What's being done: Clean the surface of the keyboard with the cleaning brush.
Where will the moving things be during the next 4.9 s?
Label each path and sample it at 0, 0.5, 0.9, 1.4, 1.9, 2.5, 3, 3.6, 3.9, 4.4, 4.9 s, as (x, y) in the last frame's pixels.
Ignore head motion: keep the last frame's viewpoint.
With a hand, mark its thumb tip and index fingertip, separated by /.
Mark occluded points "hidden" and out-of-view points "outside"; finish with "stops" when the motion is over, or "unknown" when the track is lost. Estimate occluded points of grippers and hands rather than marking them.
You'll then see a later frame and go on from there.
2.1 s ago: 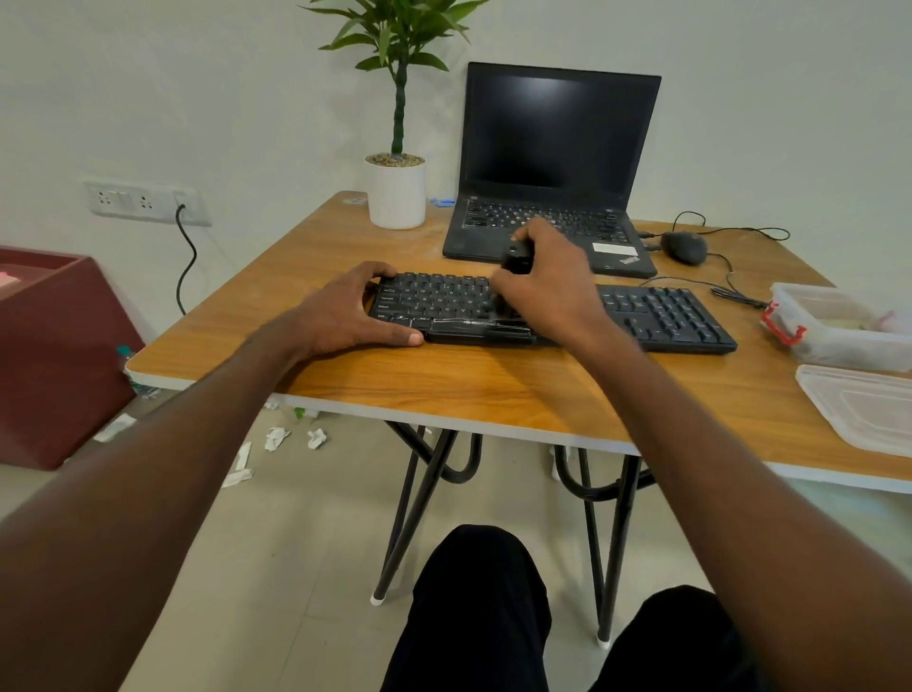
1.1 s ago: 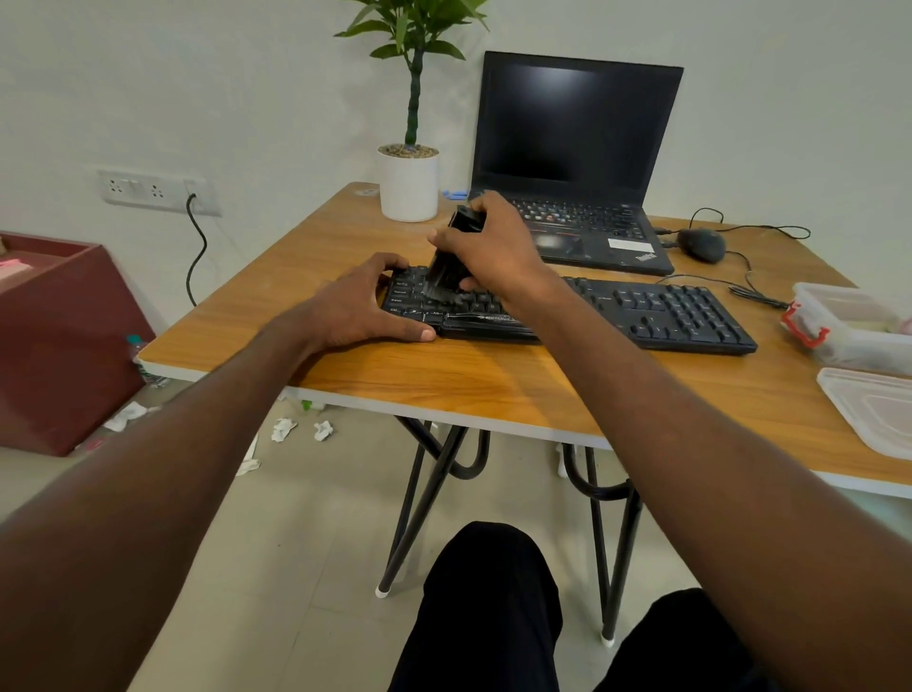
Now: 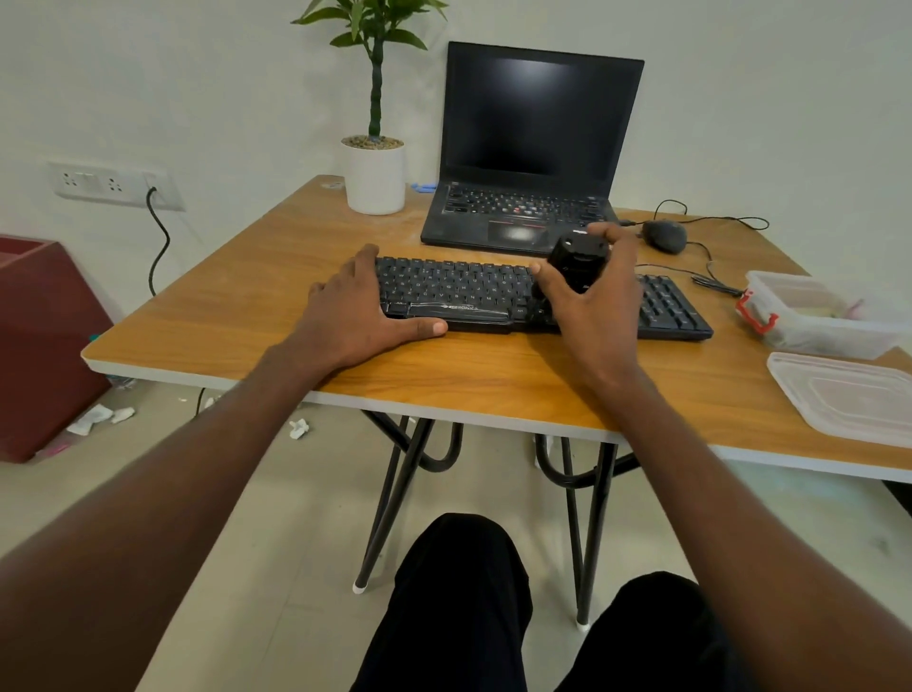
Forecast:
black retractable cleaning brush: (573, 268) (568, 264) (571, 262) (596, 263) (608, 261) (608, 258) (629, 257) (585, 261) (472, 254) (382, 250) (416, 248)
left hand: (446, 324)/(376, 247) (447, 329)/(381, 251) (447, 327)/(381, 255) (452, 322)/(384, 258) (447, 323)/(388, 258) (449, 321)/(387, 262) (449, 321)/(389, 262) (437, 328)/(382, 254) (418, 327)/(370, 245) (397, 326)/(352, 237) (396, 326)/(357, 240)
right hand: (535, 265)/(579, 230) (542, 260)/(580, 237) (545, 259)/(587, 239) (568, 257)/(633, 228) (578, 257)/(638, 224) (597, 236)/(629, 216) (623, 236)/(645, 224) (569, 238)/(596, 218) (458, 237)/(469, 203) (371, 238)/(365, 191) (397, 248)/(392, 208)

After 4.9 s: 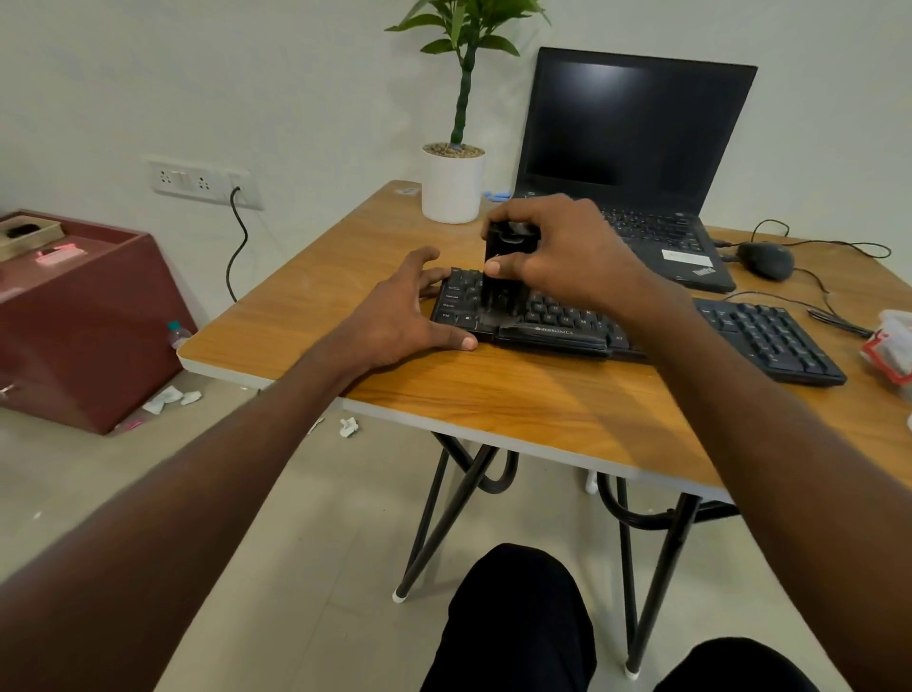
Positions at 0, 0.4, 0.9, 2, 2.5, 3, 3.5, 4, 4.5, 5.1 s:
black retractable cleaning brush: (507, 265) (482, 273) (472, 271) (581, 282) (602, 296) (538, 281) (533, 277) (582, 283) (616, 292) (618, 299)
left hand: (477, 346)/(440, 252) (476, 344)/(438, 256) (474, 345)/(438, 261) (485, 340)/(455, 267) stops
right hand: (488, 265)/(485, 222) (463, 268)/(458, 227) (449, 264)/(446, 224) (561, 288)/(554, 247) (587, 301)/(574, 255) (519, 275)/(518, 236) (507, 266)/(514, 229) (564, 281)/(550, 252) (605, 279)/(597, 246) (608, 288)/(604, 261)

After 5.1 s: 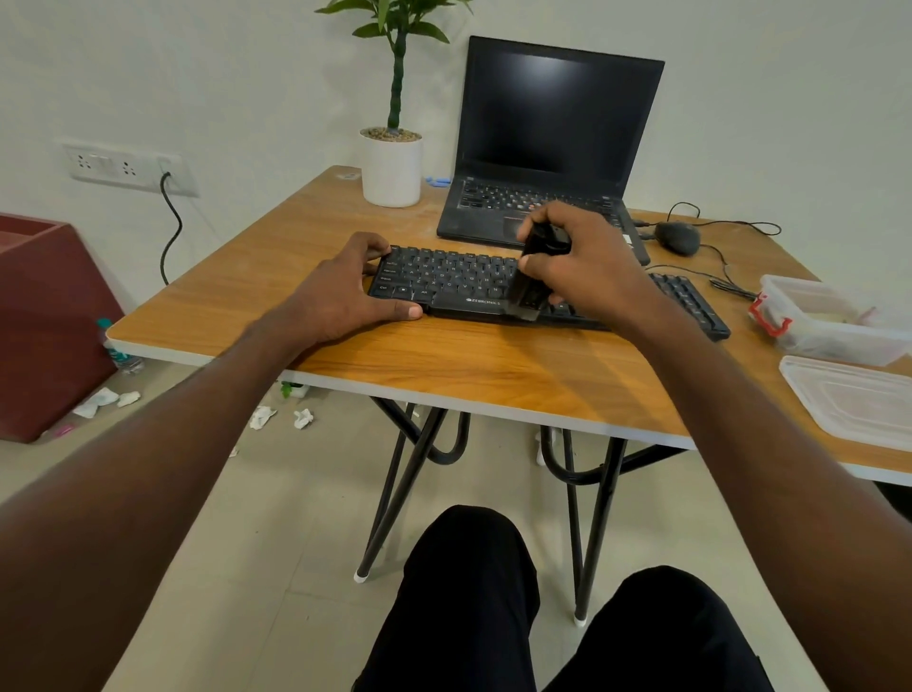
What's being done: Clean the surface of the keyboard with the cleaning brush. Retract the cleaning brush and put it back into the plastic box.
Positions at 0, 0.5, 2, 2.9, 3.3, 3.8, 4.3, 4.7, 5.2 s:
black retractable cleaning brush: (536, 267) (543, 273) (628, 264) (703, 291) (716, 294) (603, 317) (710, 319) stops
black external keyboard: (546, 291) (546, 291) (546, 291) (538, 293) (528, 292) (532, 292) (516, 292) stops
left hand: (423, 312)/(388, 249) (424, 314)/(389, 250) (418, 313)/(390, 251) (561, 319)/(544, 284) (539, 319)/(535, 288) (536, 315)/(536, 288) (623, 332)/(618, 293) (653, 321)/(641, 273) (695, 338)/(675, 281)
right hand: (527, 257)/(522, 232) (518, 263)/(519, 242) (607, 252)/(610, 222) (670, 291)/(676, 275) (702, 289)/(716, 264) (628, 304)/(642, 289) (750, 295)/(756, 294) (720, 294)/(755, 279) (696, 305)/(737, 282)

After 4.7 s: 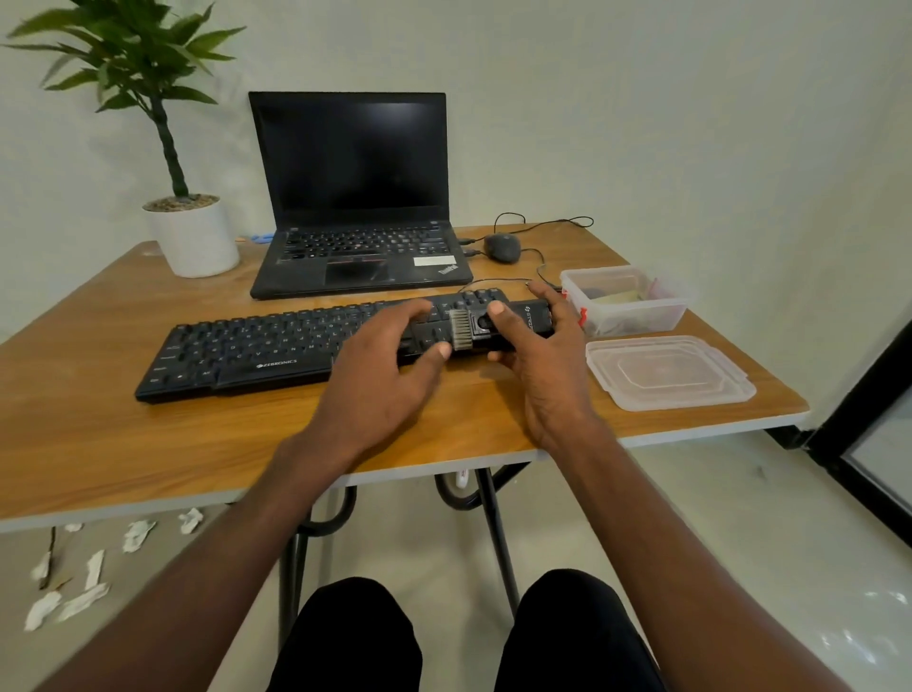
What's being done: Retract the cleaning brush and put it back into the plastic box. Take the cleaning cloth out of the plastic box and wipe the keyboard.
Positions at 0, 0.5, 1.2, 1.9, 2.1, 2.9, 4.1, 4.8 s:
black retractable cleaning brush: (503, 324) (496, 328) (493, 337) (490, 335) (493, 336) (476, 311) (675, 360) (674, 364)
left hand: (445, 347)/(429, 300) (483, 355)/(461, 301) (471, 366)/(458, 308) (467, 360)/(448, 306) (468, 361)/(448, 309) (447, 323)/(426, 293) (655, 356)/(627, 337) (609, 325)/(604, 286)
right hand: (497, 307)/(532, 283) (478, 322)/(516, 290) (467, 336)/(507, 304) (474, 328)/(510, 295) (482, 327)/(511, 295) (496, 323)/(513, 276) (738, 371)/(727, 336) (605, 301)/(625, 289)

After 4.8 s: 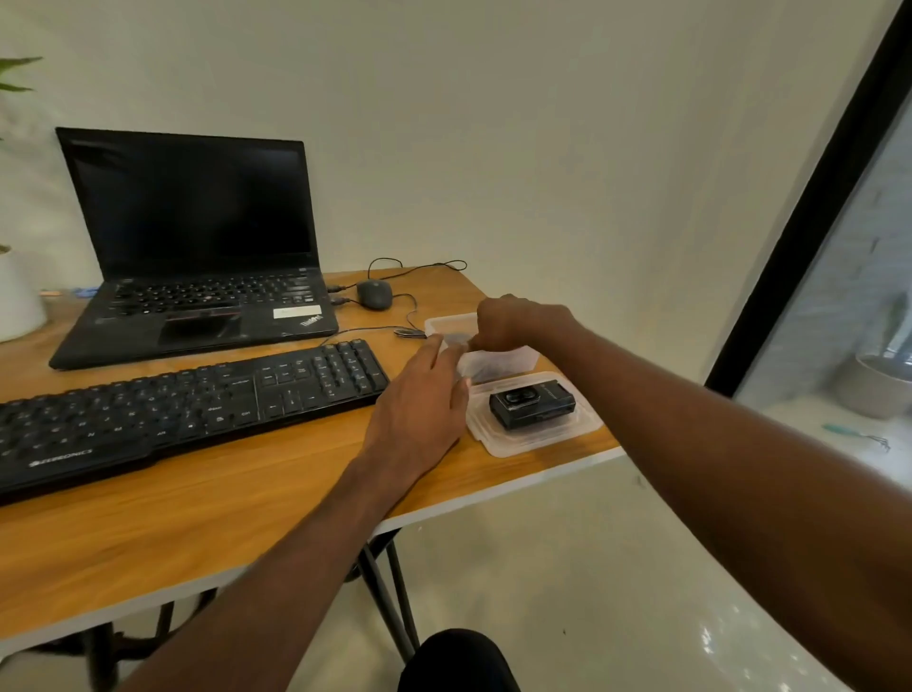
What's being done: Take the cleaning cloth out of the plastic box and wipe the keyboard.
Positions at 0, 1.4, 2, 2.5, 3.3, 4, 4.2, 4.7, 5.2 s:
pale yellow cleaning cloth: hidden (256, 350) (264, 362) outside outside outside outside outside outside
black external keyboard: (178, 408) (203, 407) (207, 428) (201, 423) stops
left hand: (464, 374)/(458, 334) outside outside outside outside outside outside outside outside
right hand: (466, 346)/(484, 333) (258, 347)/(269, 323) (256, 365)/(279, 339) outside outside (10, 437)/outside (3, 428)/outside (25, 420)/outside outside

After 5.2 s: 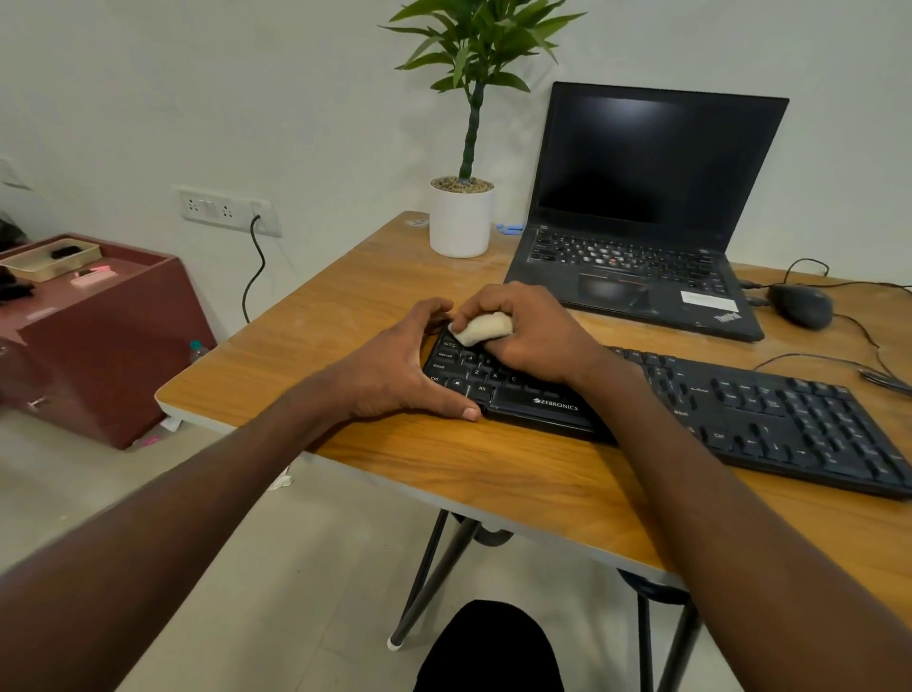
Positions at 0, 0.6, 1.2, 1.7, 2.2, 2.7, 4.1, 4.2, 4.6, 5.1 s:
pale yellow cleaning cloth: (483, 328) (513, 313) (510, 318) (504, 319) (498, 324) (504, 324) (522, 330) (582, 335) (513, 323) (557, 336)
right hand: (488, 348)/(458, 329) (517, 321)/(499, 311) (509, 335)/(486, 323) (498, 336)/(484, 324) (496, 342)/(477, 330) (511, 341)/(486, 332) (531, 342)/(525, 329) (572, 335)/(582, 316) (523, 340)/(505, 327) (561, 336)/(547, 324)

